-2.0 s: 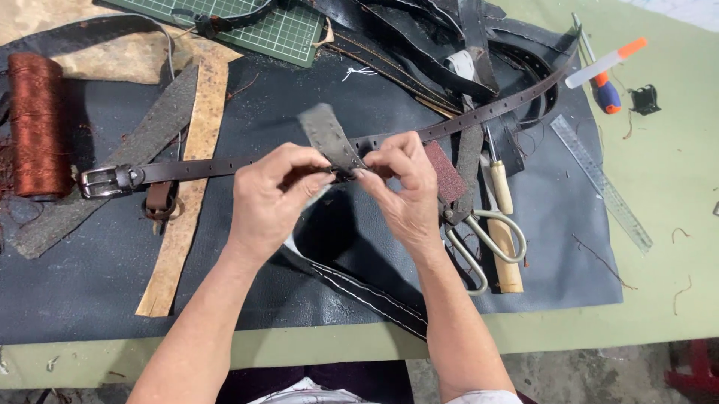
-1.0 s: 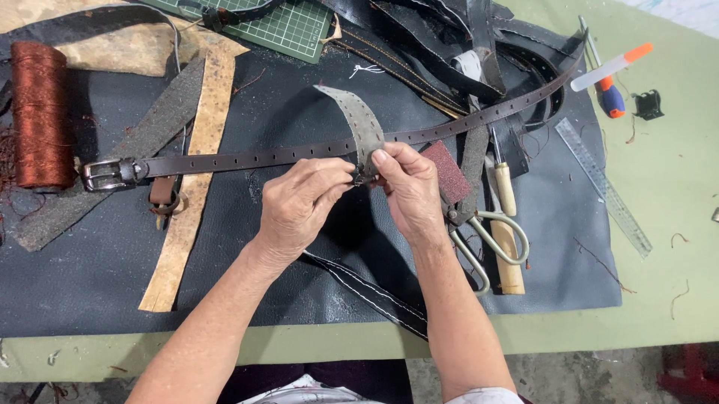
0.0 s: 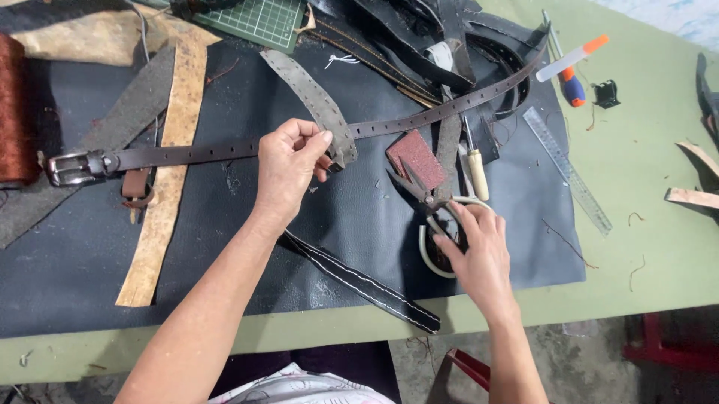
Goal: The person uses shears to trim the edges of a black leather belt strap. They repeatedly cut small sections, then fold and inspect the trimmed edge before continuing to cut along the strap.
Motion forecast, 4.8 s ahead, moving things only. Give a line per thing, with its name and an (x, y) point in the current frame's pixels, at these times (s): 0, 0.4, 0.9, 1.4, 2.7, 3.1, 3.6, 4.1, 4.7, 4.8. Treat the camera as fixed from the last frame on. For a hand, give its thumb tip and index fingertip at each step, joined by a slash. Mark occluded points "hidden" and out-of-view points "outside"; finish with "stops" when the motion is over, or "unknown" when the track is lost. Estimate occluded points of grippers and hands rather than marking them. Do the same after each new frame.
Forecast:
metal shears with pale loop handles: (436, 210) (437, 212) (400, 238) (385, 231) (385, 222) (384, 222) (385, 221) (400, 231) stops
perforated leather strip, grey on one side and black on the other: (318, 103) (316, 111) (311, 111) (315, 113) (350, 139) (352, 137) (352, 135) (386, 155) (400, 152) (402, 149)
left hand: (326, 138)/(323, 141) (328, 153)/(325, 151) (325, 147)/(321, 149) (329, 146)/(328, 149) (359, 177)/(358, 180) (360, 178)/(359, 181) (366, 178)/(363, 182) (371, 186)/(366, 186) (389, 193)/(385, 193) (391, 192)/(386, 192)
right hand: (435, 240)/(451, 203) (445, 248)/(452, 201) (397, 243)/(382, 237) (383, 229)/(377, 246) (376, 232)/(382, 231) (372, 235)/(384, 238) (375, 230)/(383, 234) (421, 252)/(382, 229) (407, 246)/(379, 225) (408, 244)/(378, 226)

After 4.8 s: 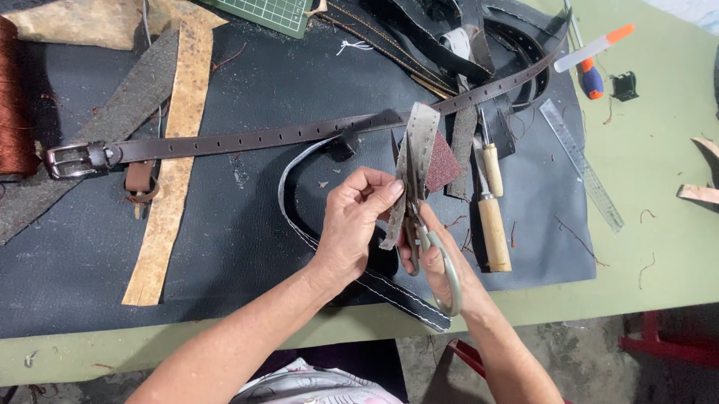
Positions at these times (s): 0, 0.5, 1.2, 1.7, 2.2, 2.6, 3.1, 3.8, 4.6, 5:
metal shears with pale loop handles: (419, 227) (428, 232) (440, 241) (442, 238) (432, 241) (435, 226) (528, 167) (516, 180) stops
perforated leather strip, grey on one side and black on the other: (420, 140) (419, 157) (444, 181) (445, 181) (433, 175) (428, 177) (466, 155) (471, 174) stops
black strap with white stitching and pale backing: (371, 281) (371, 281) (371, 281) (371, 281) (371, 281) (371, 281) (371, 281) (371, 281) (348, 217) (365, 201)
small cut piece of black leather: hidden hidden hidden hidden hidden (369, 158) (303, 149) (317, 130) (353, 128) (357, 80)
left hand: (407, 185)/(401, 185) (405, 194)/(402, 195) (398, 210)/(396, 207) (404, 201)/(403, 197) (395, 205)/(392, 200) (375, 169)/(370, 165) (316, 118)/(310, 106) (323, 132)/(319, 121) (363, 130)/(361, 120) (370, 84)/(382, 102)
right hand: (428, 241)/(391, 220) (442, 247)/(400, 238) (452, 276)/(427, 259) (428, 261)/(432, 248) (415, 270)/(419, 250) (416, 233)/(416, 230) (511, 180)/(532, 160) (363, 156)/(372, 129) (386, 115)/(382, 107) (404, 92)/(397, 90)

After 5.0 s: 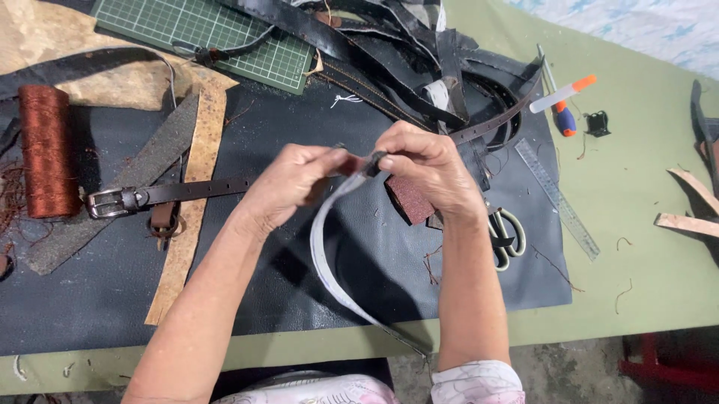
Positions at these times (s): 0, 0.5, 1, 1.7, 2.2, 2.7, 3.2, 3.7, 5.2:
black strap with white stitching and pale backing: (324, 269) (332, 298) (332, 273) (331, 263) (332, 263) (334, 264) (336, 263) stops
small cut piece of black leather: (339, 150) (328, 169) (321, 170) (328, 171) (332, 172) (338, 179) (331, 174) (333, 175) (346, 186)
left hand: (349, 155)/(359, 166) (357, 168)/(353, 173) (342, 172)/(339, 172) (335, 182)/(334, 183) (334, 187)/(333, 187) (337, 190)/(337, 194) (332, 180)/(330, 188) (335, 183)/(334, 192) (339, 188)/(338, 180)
right hand: (375, 161)/(370, 159) (407, 144)/(375, 136) (353, 158)/(351, 151) (377, 166)/(370, 160) (349, 186)/(350, 183) (350, 190)/(354, 176) (355, 185)/(366, 178) (348, 189)/(351, 183) (355, 187)/(353, 185)

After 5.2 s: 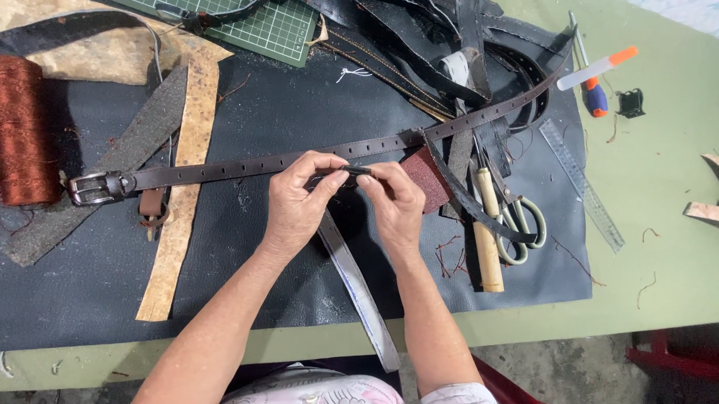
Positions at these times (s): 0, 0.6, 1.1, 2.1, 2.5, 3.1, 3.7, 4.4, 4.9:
black strap with white stitching and pale backing: (346, 264) (318, 282) (321, 288) (320, 285) (322, 287) (325, 288) (322, 277) (318, 281) (319, 283)
small cut piece of black leather: (353, 171) (367, 159) (353, 162) (355, 164) (350, 181) (357, 187) (358, 172) (342, 164) (348, 167)
left hand: (345, 173)/(344, 163) (351, 174)/(354, 169) (348, 172)/(345, 165) (347, 174)/(343, 160) (347, 181)/(346, 164) (351, 187)/(352, 179) (350, 185)/(346, 169) (340, 176)/(340, 166) (344, 178)/(344, 167)
right hand: (363, 171)/(361, 169) (371, 167)/(372, 164) (357, 170)/(358, 165) (357, 171)/(362, 155) (359, 185)/(361, 183) (364, 190)/(372, 188) (359, 181)/(356, 171) (351, 176)/(352, 164) (352, 175)/(354, 175)

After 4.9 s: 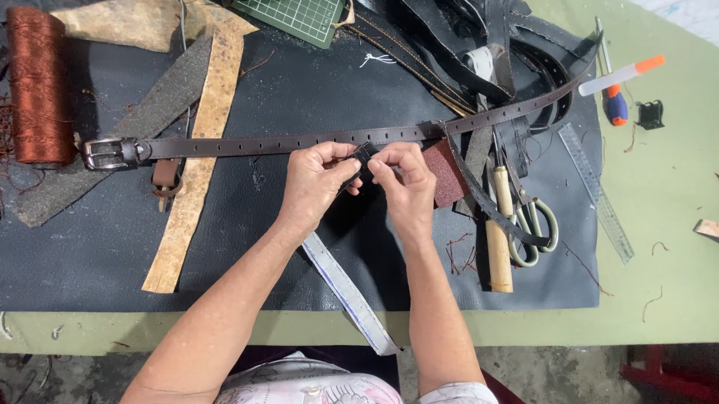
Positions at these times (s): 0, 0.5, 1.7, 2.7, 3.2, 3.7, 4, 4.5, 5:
right hand: (371, 160)/(373, 160) (375, 159)/(382, 143) (369, 168)/(374, 163) (374, 158)/(376, 146) (374, 160)/(376, 148) (371, 160)/(373, 151) stops

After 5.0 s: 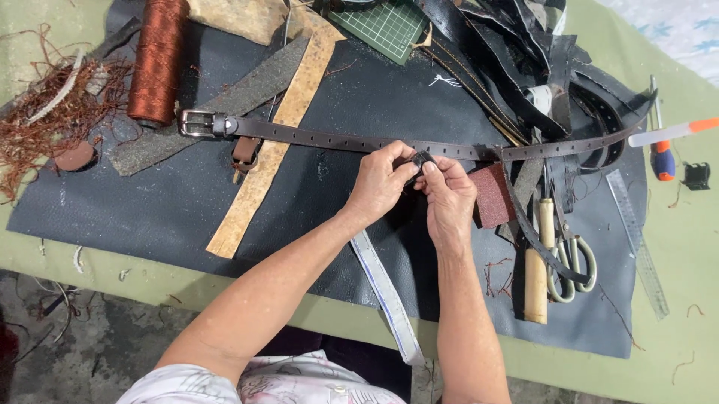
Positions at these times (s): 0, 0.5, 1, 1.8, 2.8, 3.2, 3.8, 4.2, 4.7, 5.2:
small cut piece of black leather: (422, 158) (423, 155) (423, 153) (426, 158) (425, 154) (424, 153) (426, 151) (425, 150) (420, 146) (423, 144)
left hand: (416, 166)/(418, 160) (418, 165)/(421, 157) (416, 163)/(417, 157) (419, 164)/(422, 159) (420, 162)/(421, 159) (420, 160)/(421, 157) (419, 160)/(421, 154) (420, 160)/(424, 156) (416, 158)/(417, 152) (416, 154)/(413, 143)
right hand: (425, 163)/(427, 159) (425, 165)/(429, 158) (423, 164)/(431, 147) (433, 161)/(432, 159) (425, 161)/(427, 154) (426, 160)/(430, 156) (427, 158)/(432, 153) (430, 158)/(433, 152) (434, 159)/(442, 148) (226, 151)/(230, 103)

